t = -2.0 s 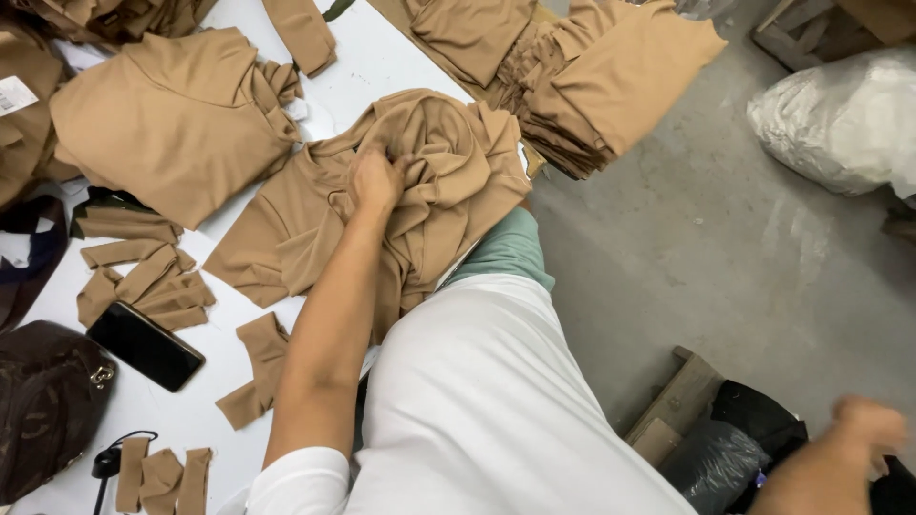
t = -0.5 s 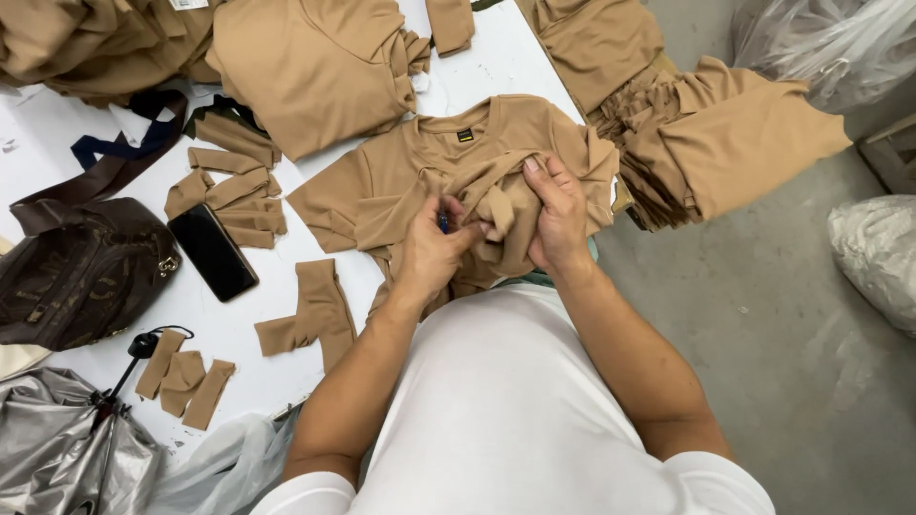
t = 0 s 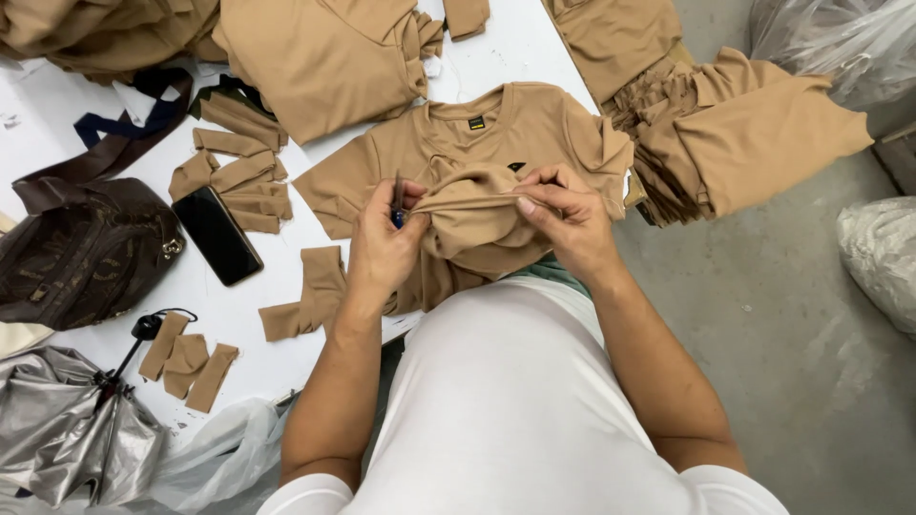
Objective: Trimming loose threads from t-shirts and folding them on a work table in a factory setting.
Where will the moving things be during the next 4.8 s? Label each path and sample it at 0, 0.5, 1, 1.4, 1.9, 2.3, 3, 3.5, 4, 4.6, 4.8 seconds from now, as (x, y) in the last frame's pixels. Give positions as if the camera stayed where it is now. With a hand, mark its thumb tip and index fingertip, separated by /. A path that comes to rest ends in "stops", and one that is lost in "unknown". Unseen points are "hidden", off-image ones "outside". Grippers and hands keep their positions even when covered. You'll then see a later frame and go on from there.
tan t-shirt: (465, 229) (463, 240) (454, 224) (447, 222) (445, 223) (446, 223) (441, 223) (439, 223) (440, 221) (453, 217) (486, 204)
blue thread snips: (398, 205) (410, 213) (494, 230) (489, 230) (487, 232) (488, 233) (482, 231) (481, 231) (482, 233) (478, 244) (464, 252)
left hand: (427, 213)/(425, 193) (436, 235)/(438, 206) (491, 244)/(488, 208) (494, 249)/(480, 211) (494, 251)/(480, 213) (494, 251)/(480, 213) (488, 253)/(475, 215) (489, 252)/(476, 215) (493, 249)/(474, 209) (486, 250)/(469, 213) (484, 246)/(473, 209)
right hand: (515, 203)/(506, 193) (493, 216)/(510, 194) (506, 212)/(508, 178) (506, 223)/(503, 187) (507, 228)/(502, 191) (506, 228)/(501, 190) (506, 226)/(503, 191) (503, 228)/(500, 192) (502, 232)/(502, 198) (489, 232)/(487, 212) (484, 241)/(478, 221)

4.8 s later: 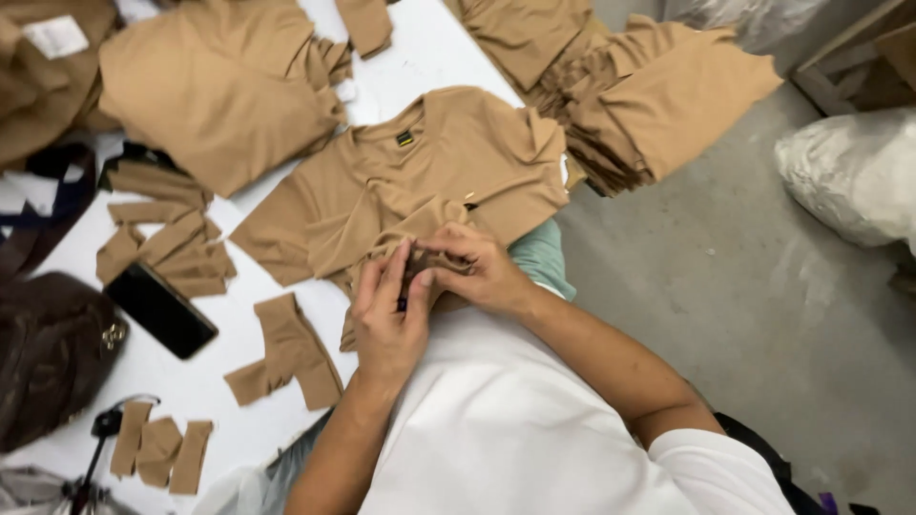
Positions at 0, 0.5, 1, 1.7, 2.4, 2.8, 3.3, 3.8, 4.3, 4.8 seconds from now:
tan t-shirt: (418, 232) (426, 239) (412, 266) (425, 280) (418, 293) (376, 271) (401, 269) (429, 273) stops
blue thread snips: (405, 286) (395, 284) (393, 273) (391, 259) (391, 276) (385, 272) (278, 283) (385, 263) (395, 259) (402, 245)
left hand: (424, 275)/(403, 241) (409, 273)/(393, 240) (341, 257)/(362, 248) (410, 263)/(409, 262) (414, 273)/(413, 270) (412, 258)/(420, 278) (273, 250)/(301, 263) (419, 256)/(411, 237) (419, 248)/(421, 244) (443, 261)/(398, 242)
right hand: (427, 266)/(416, 248) (428, 264)/(423, 260) (436, 244)/(434, 247) (431, 252)/(436, 264) (424, 263)/(425, 270) (427, 270)/(424, 265) (441, 230)/(437, 229) (447, 221)/(445, 228) (442, 230)/(444, 242) (438, 224)/(433, 223)

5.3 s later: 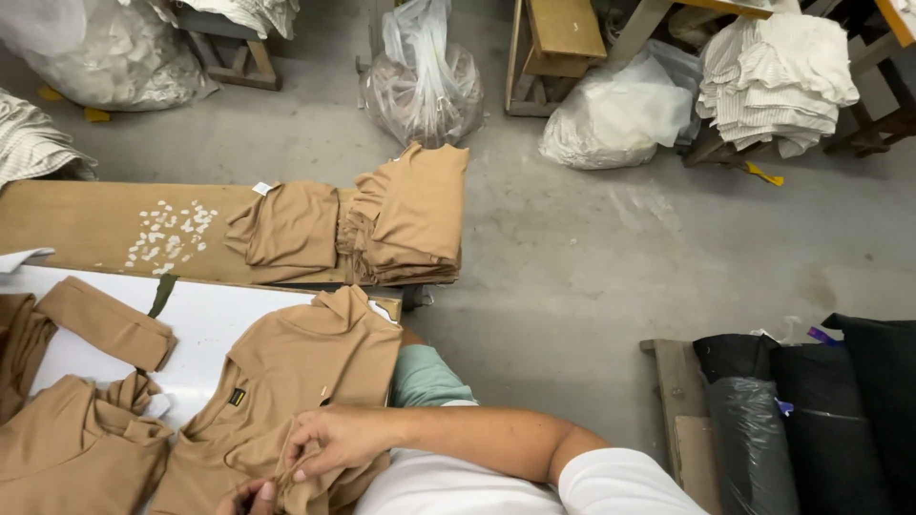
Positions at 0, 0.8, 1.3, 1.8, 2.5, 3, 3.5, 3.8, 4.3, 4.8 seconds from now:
blue thread snips: (263, 490) (256, 498) (239, 513) outside (249, 503) (259, 512) (247, 505) outside (261, 509) outside
left hand: (268, 480)/(266, 480) (292, 485)/(268, 473) (267, 495)/(264, 484) (263, 499)/(254, 486) (269, 479)/(264, 479) (272, 494)/(260, 478) (258, 484)/(255, 479) (279, 493)/(263, 477) (278, 490)/(270, 480) (249, 490)/(249, 490)
right hand: (299, 477)/(287, 470) (305, 469)/(296, 465) (316, 471)/(302, 467) (310, 480)/(300, 464) (314, 485)/(302, 472) (305, 483)/(291, 475) (303, 486)/(291, 478) stops

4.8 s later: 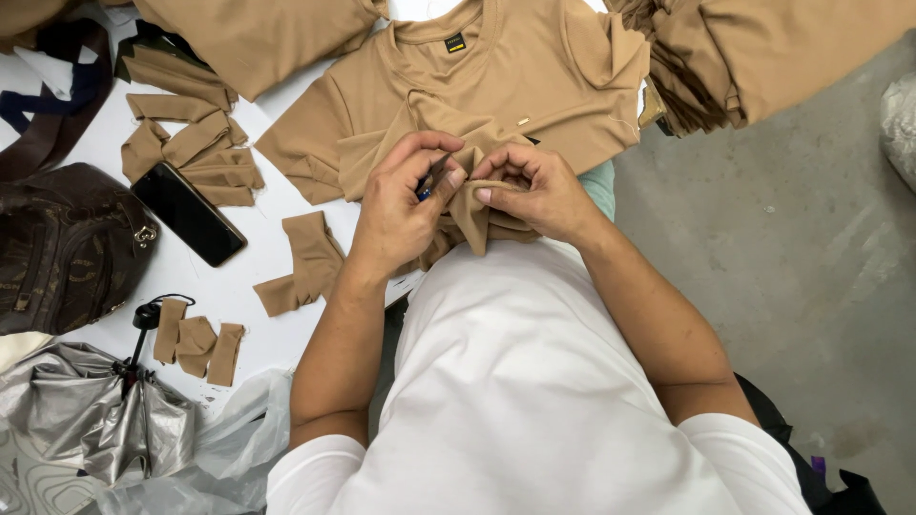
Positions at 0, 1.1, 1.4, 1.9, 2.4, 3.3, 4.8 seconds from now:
tan t-shirt: (469, 212) (450, 214) (436, 214) (447, 200) (450, 181) (433, 203) (466, 176)
blue thread snips: (432, 179) (432, 168) (374, 164) (355, 158) (387, 157) hidden (380, 139)
left hand: (461, 170)/(461, 170) (459, 159)/(457, 172) (397, 142)/(410, 164) (352, 115)/(361, 125) (380, 113)/(391, 119) (337, 182)/(339, 175) (428, 147)/(379, 113)
right hand: (477, 197)/(475, 178) (452, 180)/(452, 174) (438, 179)/(439, 173) (458, 117)/(456, 42) (429, 162)/(439, 133) (496, 169)/(509, 174) (655, 77)/(629, 84)

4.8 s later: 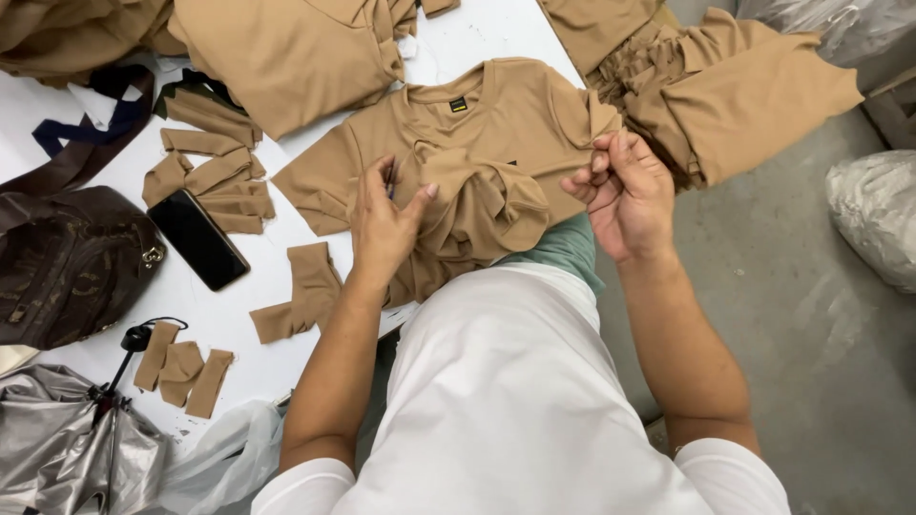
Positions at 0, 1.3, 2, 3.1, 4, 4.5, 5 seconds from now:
tan t-shirt: (465, 215) (477, 210) (477, 210) (477, 210) (477, 210) (477, 210) (464, 272)
blue thread snips: (391, 180) hidden hidden hidden hidden (513, 178) (523, 199)
right hand: (622, 139)/(602, 144) (669, 132)/(680, 130) (698, 171)/(751, 149) unknown

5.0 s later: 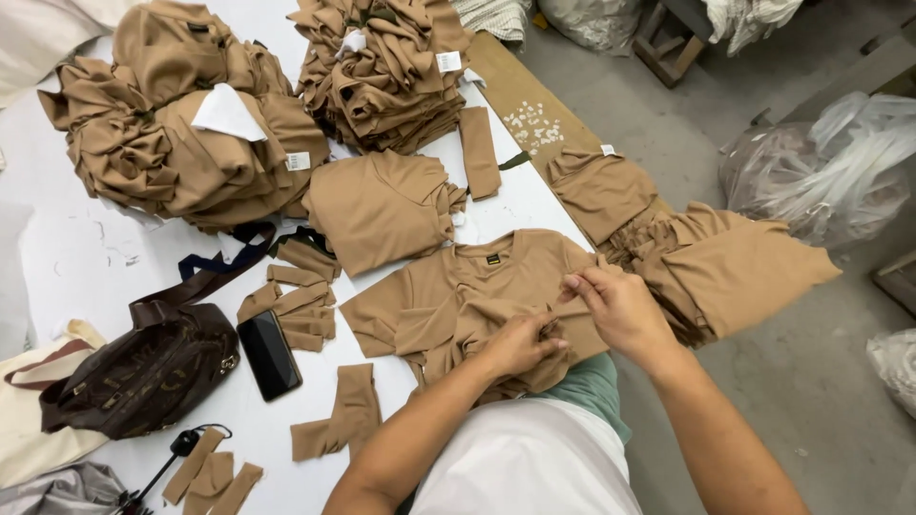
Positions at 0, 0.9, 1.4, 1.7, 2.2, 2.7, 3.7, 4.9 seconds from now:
tan t-shirt: (494, 358) (498, 362) (504, 357) (500, 339) (498, 342) (505, 345) (523, 338) (496, 358)
blue thread snips: (545, 330) (507, 322) (507, 333) (460, 321) (418, 298) hidden hidden hidden
left hand: (568, 344)/(563, 318) (537, 332)/(532, 318) (527, 343)/(526, 334) (486, 330)/(482, 335) (435, 287)/(440, 292) (495, 334)/(472, 319) (498, 330)/(480, 300) (527, 403)/(540, 373)
right hand: (567, 275)/(576, 297) (537, 329)/(538, 325) (550, 329)/(579, 344) (663, 285)/(691, 320) (672, 425)/(675, 414) (596, 342)/(584, 332) (574, 305)/(557, 301) (548, 405)/(571, 418)

